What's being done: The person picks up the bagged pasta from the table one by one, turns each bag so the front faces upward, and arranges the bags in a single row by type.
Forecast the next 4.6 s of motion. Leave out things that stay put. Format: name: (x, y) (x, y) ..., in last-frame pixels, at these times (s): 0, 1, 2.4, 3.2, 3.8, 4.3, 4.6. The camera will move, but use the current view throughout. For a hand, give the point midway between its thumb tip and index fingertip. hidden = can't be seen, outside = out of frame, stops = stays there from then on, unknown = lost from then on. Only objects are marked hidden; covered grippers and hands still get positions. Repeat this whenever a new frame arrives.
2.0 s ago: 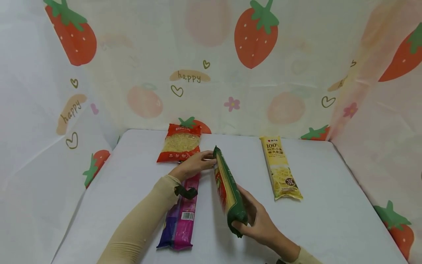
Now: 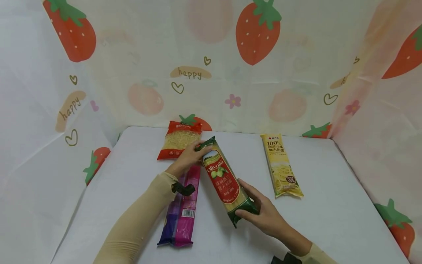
green and red spaghetti bag: (224, 180) (225, 178) (227, 179) (234, 178) (242, 174) (247, 170) (250, 168)
left hand: (208, 144) (204, 141) (214, 153) (224, 156) (232, 153) (238, 151) (241, 150)
right hand: (232, 190) (232, 190) (234, 189) (237, 188) (244, 183) (248, 180) (251, 177)

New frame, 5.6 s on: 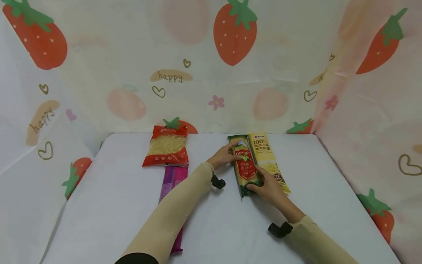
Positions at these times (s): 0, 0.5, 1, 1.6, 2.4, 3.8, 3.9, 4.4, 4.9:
purple and pink spaghetti bag: (171, 184) (171, 184) (171, 184) (171, 184) (171, 184) (171, 184) (171, 184) (169, 207) (172, 207)
left hand: (237, 148) (238, 148) (235, 152) (223, 160) (191, 165) (170, 170) (170, 170) (168, 173) (171, 175)
right hand: (246, 172) (247, 171) (242, 176) (229, 180) (209, 189) (173, 217) (172, 217) (170, 222) (174, 223)

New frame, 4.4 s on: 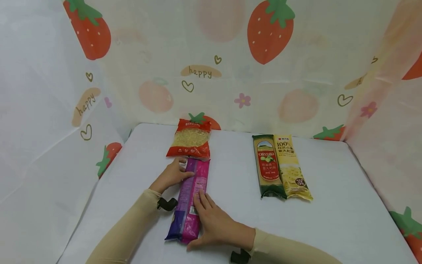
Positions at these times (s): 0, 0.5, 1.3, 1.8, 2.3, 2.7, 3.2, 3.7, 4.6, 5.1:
purple and pink spaghetti bag: (190, 198) (193, 198) (199, 199) (206, 194) (213, 184) (218, 177) (224, 175) (226, 175) (224, 171) (228, 170)
left hand: (189, 166) (192, 168) (195, 166) (201, 159) (207, 151) (210, 148) (217, 152) (217, 156) (210, 147) (215, 148)
right hand: (189, 213) (193, 214) (201, 213) (203, 211) (208, 202) (214, 194) (221, 188) (224, 184) (233, 180) (236, 182)

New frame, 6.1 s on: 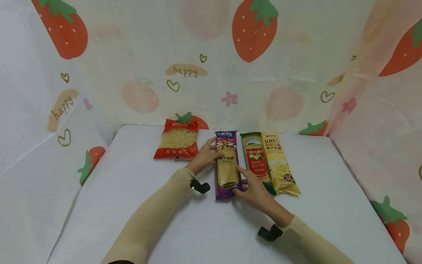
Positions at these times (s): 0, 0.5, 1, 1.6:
left hand: (218, 143) (222, 142) (224, 143) (226, 146)

